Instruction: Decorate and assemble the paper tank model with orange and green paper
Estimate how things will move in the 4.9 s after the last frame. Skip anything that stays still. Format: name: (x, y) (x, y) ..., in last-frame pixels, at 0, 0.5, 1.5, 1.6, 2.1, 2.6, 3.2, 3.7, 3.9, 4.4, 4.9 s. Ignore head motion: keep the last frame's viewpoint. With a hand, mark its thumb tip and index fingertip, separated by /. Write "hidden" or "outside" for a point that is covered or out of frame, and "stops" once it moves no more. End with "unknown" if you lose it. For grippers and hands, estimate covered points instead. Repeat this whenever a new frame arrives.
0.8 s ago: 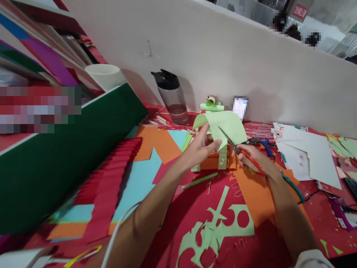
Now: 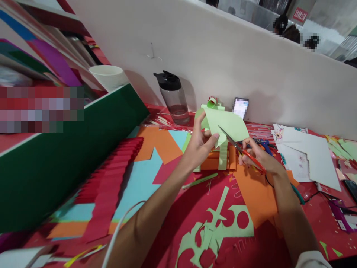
red and yellow handled scissors: (238, 147) (238, 149) (239, 150) (239, 149) (239, 151) (238, 152) (239, 156) (239, 158) (239, 159) (238, 162) (237, 163)
large light green paper sheet: (225, 124) (225, 125) (227, 127) (227, 126) (227, 128) (227, 129) (227, 134) (226, 136) (227, 137) (225, 143) (227, 144)
left hand: (223, 133)/(209, 112) (224, 134)/(214, 114) (224, 137)/(217, 115) (224, 138)/(218, 116) (224, 142)/(220, 120) (222, 143)/(219, 123) (222, 148)/(221, 129) (221, 152)/(221, 133) (220, 154)/(222, 134) (220, 159)/(225, 139) (220, 160)/(226, 140)
right hand: (239, 157)/(245, 151) (240, 159)/(242, 153) (240, 160)/(241, 152) (240, 160)/(241, 152) (239, 162)/(241, 154) (239, 162)/(241, 156) (238, 170)/(240, 159) (240, 170)/(240, 161) (239, 172)/(241, 161) (237, 174)/(239, 164) (236, 175)/(238, 165)

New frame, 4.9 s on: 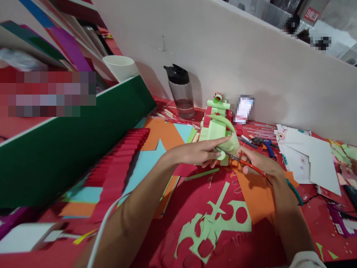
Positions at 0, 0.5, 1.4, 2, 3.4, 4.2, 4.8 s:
red and yellow handled scissors: (239, 160) (239, 160) (239, 158) (234, 162) (267, 142) (255, 138) (245, 137)
large light green paper sheet: (231, 141) (232, 139) (234, 137) (237, 132) (235, 196) stops
small light green paper disc: hidden hidden hidden hidden hidden (239, 158) (235, 147)
left hand: (223, 156)/(229, 137) (223, 156)/(227, 137) (227, 150)/(232, 139) (229, 145)/(219, 153) unknown
right hand: (238, 171)/(240, 162) (233, 172)/(240, 159) (232, 169)/(239, 158) (228, 172)/(235, 160) (271, 148)/(264, 144) (248, 150)/(249, 137) (238, 147)/(243, 137)

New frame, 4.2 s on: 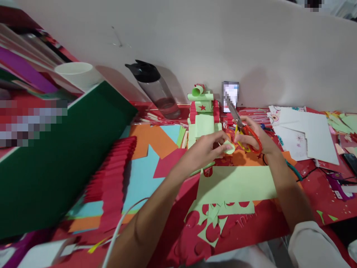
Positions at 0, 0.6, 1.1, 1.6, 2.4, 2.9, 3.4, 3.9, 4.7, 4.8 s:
red and yellow handled scissors: (240, 124) (231, 126) (235, 122) (223, 131) (220, 133) (219, 132) (221, 132) (223, 134) stops
small light green paper disc: (229, 147) (222, 138) (224, 127) (202, 116) (203, 117) (203, 117) (204, 118) stops
left hand: (233, 146)/(228, 148) (229, 140)/(224, 132) (226, 130)/(220, 138) (205, 117)/(200, 128) (207, 119)/(203, 129) (208, 117)/(202, 129) (209, 118)/(204, 128) (211, 120)/(205, 129) stops
right hand: (234, 139)/(235, 125) (225, 138)/(230, 125) (226, 128)/(233, 120) (225, 139)/(218, 135) (215, 143)/(215, 140) (214, 142)/(215, 139) (216, 143)/(217, 139) (219, 144)/(219, 139) (222, 140)/(222, 140) (222, 140)/(222, 140)

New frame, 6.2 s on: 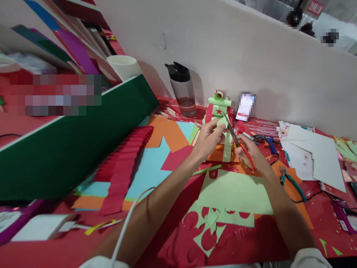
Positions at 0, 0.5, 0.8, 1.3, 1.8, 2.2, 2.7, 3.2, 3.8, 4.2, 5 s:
red and yellow handled scissors: (236, 140) (237, 141) (238, 141) (236, 141) (237, 140) (239, 143) (240, 142) (239, 143) (255, 167) (254, 169) (253, 175)
small light green paper disc: (222, 124) (223, 125) (222, 124) (222, 125) (223, 126) (223, 129) (224, 130) (223, 132) (217, 126) (216, 130) (243, 146)
left hand: (227, 123)/(224, 132) (228, 126)/(223, 134) (228, 125)/(223, 133) (229, 124)/(223, 133) (229, 125)/(221, 135) (230, 128)/(222, 138) (230, 129)/(221, 140) (229, 132)/(220, 142) (224, 127)/(215, 135) (223, 130)/(216, 135) (238, 148)/(237, 147)
right hand: (231, 148)/(231, 144) (233, 147)/(234, 146) (231, 148)/(233, 146) (231, 149)/(233, 146) (232, 150)/(235, 147) (235, 151)/(236, 149) (235, 150)/(237, 149) (234, 149)/(239, 152) (261, 177)/(251, 170) unknown

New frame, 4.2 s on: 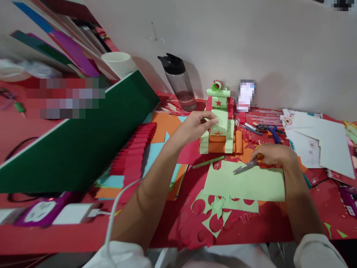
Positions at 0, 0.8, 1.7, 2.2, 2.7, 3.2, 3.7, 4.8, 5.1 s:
small light green paper disc: (215, 121) (244, 137) (244, 138) (244, 138) (243, 134) (244, 132) (254, 134) (247, 140) (246, 143)
orange paper tube: (239, 142) (239, 142) (239, 142) (239, 142) (239, 142) (243, 147) (247, 149) stops
left hand: (221, 121)/(216, 126) (239, 138)/(238, 138) (244, 151)/(244, 146) (249, 160)/(252, 152) unknown

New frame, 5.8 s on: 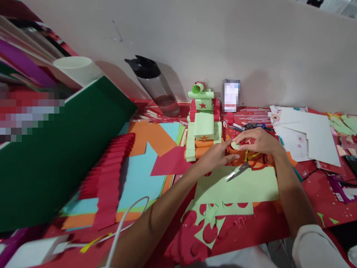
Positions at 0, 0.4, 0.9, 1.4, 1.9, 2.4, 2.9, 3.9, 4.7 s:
small light green paper disc: (235, 145) (234, 146) (234, 147) (234, 146) (246, 137) (239, 153) (237, 150) hidden hidden
orange paper tube: (234, 153) (234, 153) (233, 154) (233, 154) (230, 145) (231, 138) (232, 133) stops
light green pen: hidden hidden hidden hidden hidden hidden (204, 166) (202, 160) (227, 184)
left hand: (240, 156)/(236, 146) (239, 156)/(235, 150) (239, 156)/(235, 150) (238, 156)/(232, 153) (239, 148)/(232, 137) (234, 133)/(229, 121) (196, 171)/(198, 167) (194, 171)/(197, 167) (214, 187)/(218, 185)
right hand: (237, 148)/(234, 147) (237, 149)/(234, 149) (236, 150)/(228, 147) (235, 151)/(226, 143) (243, 144)/(238, 136) (241, 160)/(235, 156) (237, 155)/(233, 153) (229, 179)/(224, 169) (245, 169)/(243, 170)

